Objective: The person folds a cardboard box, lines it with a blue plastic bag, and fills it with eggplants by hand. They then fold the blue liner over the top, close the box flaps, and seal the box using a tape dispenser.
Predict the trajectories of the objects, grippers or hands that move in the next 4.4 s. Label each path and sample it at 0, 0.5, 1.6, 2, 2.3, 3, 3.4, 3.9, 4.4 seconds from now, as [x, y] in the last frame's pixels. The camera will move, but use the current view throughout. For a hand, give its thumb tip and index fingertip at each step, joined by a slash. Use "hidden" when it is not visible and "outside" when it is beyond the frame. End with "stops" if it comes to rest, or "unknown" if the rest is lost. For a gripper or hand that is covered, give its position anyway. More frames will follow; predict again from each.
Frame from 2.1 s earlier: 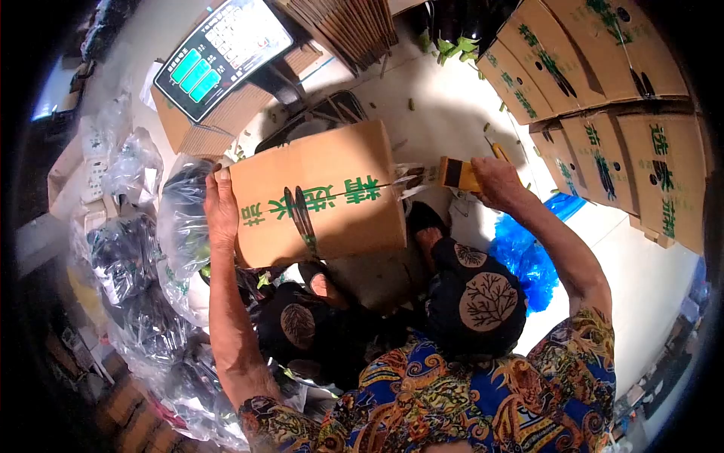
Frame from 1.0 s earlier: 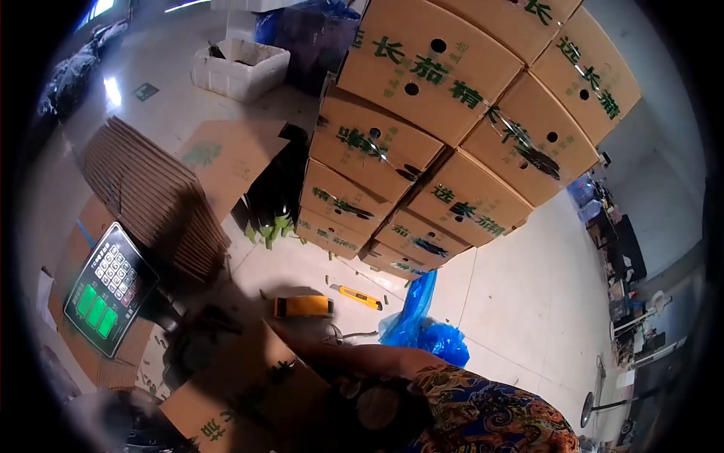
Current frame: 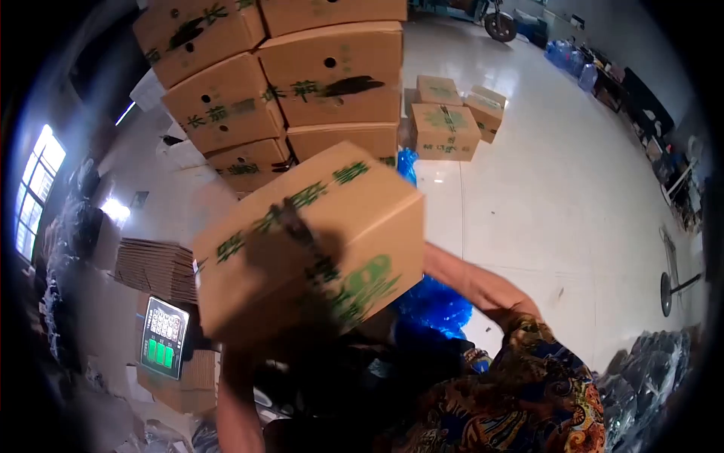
sealed cardboard box with green print: [308, 249] [470, 222] [455, 194] [455, 194] [461, 195] [447, 183] [441, 180] [427, 173] [427, 173]
bundle of blue plastic bags: [424, 300] [424, 300] [412, 284] [428, 285] [412, 263] [412, 263] [412, 263] [412, 263] [402, 299]
left hand: [195, 277]/[220, 260] [407, 219]/[425, 217] [424, 337]/[420, 313] [450, 334]/[447, 311] [450, 336]/[446, 315] [461, 325]/[455, 306] [464, 323]/[459, 304] [457, 325]/[452, 305] [459, 321]/[453, 301]

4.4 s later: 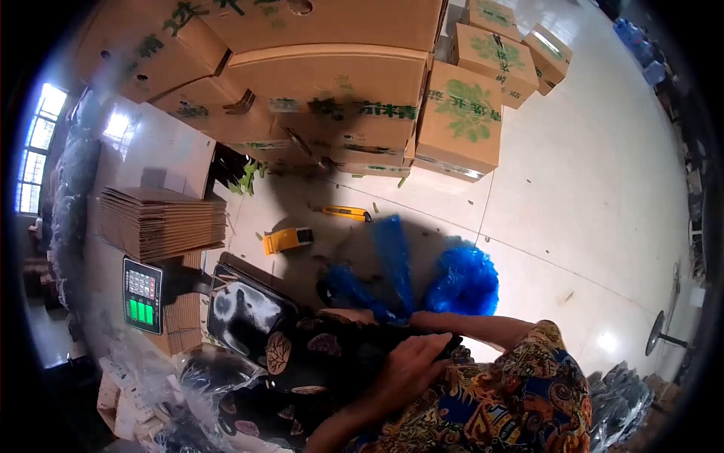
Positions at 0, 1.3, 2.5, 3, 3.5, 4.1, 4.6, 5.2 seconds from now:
sealed cardboard box with green print: [459, 120] [460, 122] [466, 161] stops
bundle of blue plastic bags: [396, 272] [372, 266] stops
left hand: [446, 362]/[448, 334] [447, 360]/[450, 333] [444, 364]/[455, 337] [442, 363]/[455, 334] [446, 362]/[457, 334] [444, 362]/[457, 335] stops
right hand: [414, 321]/[402, 317] [447, 194]/[454, 171] [437, 178]/[441, 172] [439, 183]/[446, 172] [433, 172]/[427, 166] [443, 176]/[446, 174] [437, 180]/[443, 171] [437, 204]/[443, 184]

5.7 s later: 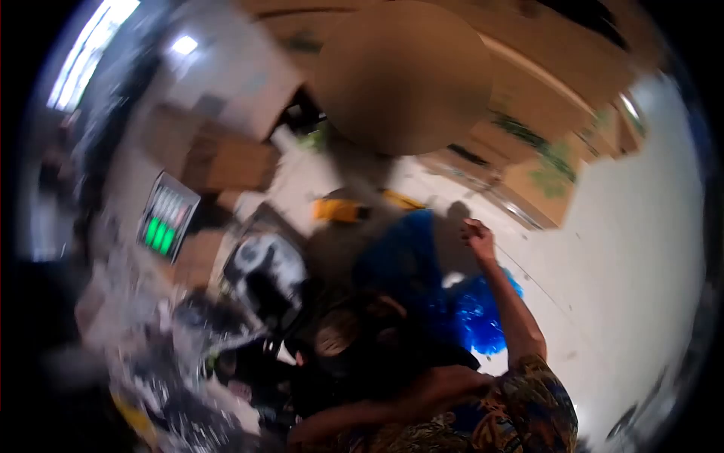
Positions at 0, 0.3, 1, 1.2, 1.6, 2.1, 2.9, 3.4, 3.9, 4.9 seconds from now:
foldable cardboard carton with green print: hidden hidden hidden [191, 124] [190, 113] [195, 122] [468, 358] [526, 435] [599, 252] [605, 152]
left hand: [469, 401]/[490, 375] [358, 429]/[389, 405] [239, 345]/[234, 324] [249, 356]/[245, 329] [223, 351]/[221, 326] [221, 351]/[219, 327] [409, 351]/[425, 343] outside/[501, 413] [610, 273]/[614, 246] [616, 188]/[609, 177]
right hand: [466, 230]/[465, 219] [369, 196]/[367, 192] [204, 129]/[218, 122] [195, 128]/[206, 112] [210, 107]/[218, 106] [212, 124]/[208, 111] [447, 432]/[444, 426] [559, 322]/[571, 303] [536, 344]/[575, 311] [574, 231]/[592, 208]

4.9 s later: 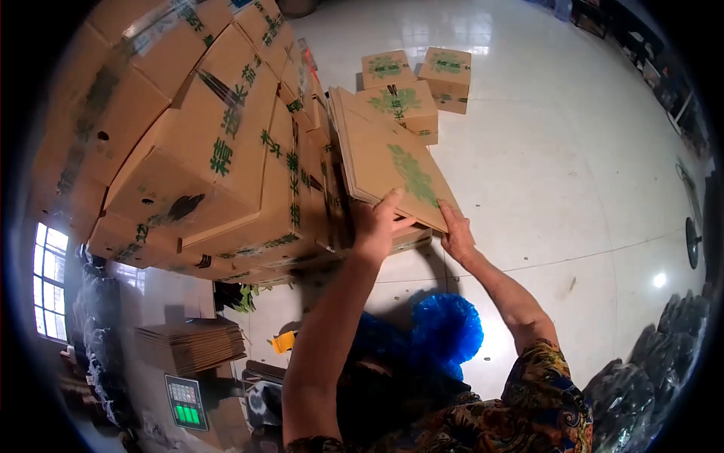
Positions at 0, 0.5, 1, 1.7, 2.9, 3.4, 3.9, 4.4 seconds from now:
foldable cardboard carton with green print: [394, 159] [388, 162] [407, 213] [279, 364] [248, 355] [245, 375] [223, 396] [211, 412]
flat cardboard carton with green print: hidden hidden hidden [242, 396] [205, 353] [194, 352] [173, 380] [168, 388]
left hand: [399, 190]/[398, 182] [402, 184]/[382, 170] [424, 247]/[419, 248] [237, 405]/[220, 374] [202, 346]/[204, 345] [223, 373]/[221, 366] [212, 399]/[205, 389] [171, 411]/[172, 409]
right hand: [447, 230]/[442, 200] [439, 230]/[430, 200] [440, 299]/[438, 265] [387, 321]/[370, 287] [234, 333]/[255, 315] [223, 303]/[215, 298] [188, 365]/[176, 350] [218, 387]/[206, 387]

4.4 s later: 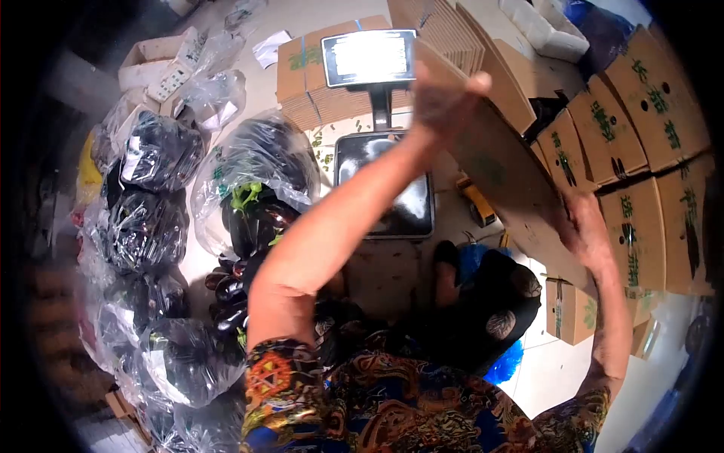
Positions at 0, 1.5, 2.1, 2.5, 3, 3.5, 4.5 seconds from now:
foldable cardboard carton with green print: [503, 176] [367, 170] [372, 161] [387, 159] [383, 151] [377, 174] [395, 187]
left hand: [486, 87]/[448, 69] [272, 174]/[249, 181] [331, 181]/[315, 193] [334, 176]/[327, 189] [303, 121]/[290, 108] [290, 134]/[302, 133] [327, 126]/[324, 129]
right hand: [558, 212]/[549, 183] [364, 87]/[364, 82] [379, 82]/[386, 82] [365, 156]/[362, 132] [364, 171]/[353, 153] [414, 169]/[419, 129] [506, 164]/[504, 165]

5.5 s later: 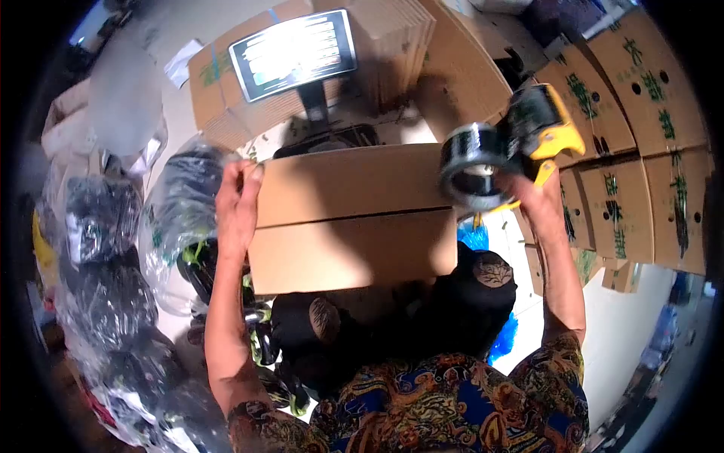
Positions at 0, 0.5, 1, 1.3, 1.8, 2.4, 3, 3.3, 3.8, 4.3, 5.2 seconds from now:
yellow tape dispenser: [515, 153] [353, 192] [308, 222] [305, 224] [291, 225] [271, 233] [265, 231] [262, 230] [270, 237] [469, 228] [493, 230]
foldable cardboard carton with green print: [353, 217] [325, 223] [282, 262] [282, 262] [282, 262] [282, 262] [283, 240] [282, 241] [250, 274] [349, 251] [419, 227]
left hand: [255, 172]/[251, 169] [247, 177]/[245, 170] [242, 210]/[286, 207] [266, 214]/[289, 225] [210, 206]/[221, 218] [217, 225]/[225, 241] [276, 220]/[278, 225] [279, 189]/[289, 181] [265, 178]/[249, 155] [264, 170]/[249, 149] [266, 164]/[253, 145]
right hand: [499, 181]/[503, 135] [370, 235]/[373, 170] [360, 240]/[352, 186] [350, 241]/[339, 189] [342, 253]/[325, 197] [323, 246]/[304, 203] [320, 242]/[294, 201] [312, 241]/[287, 199] [319, 249]/[303, 210] [497, 246]/[495, 206] [492, 248]/[501, 225]

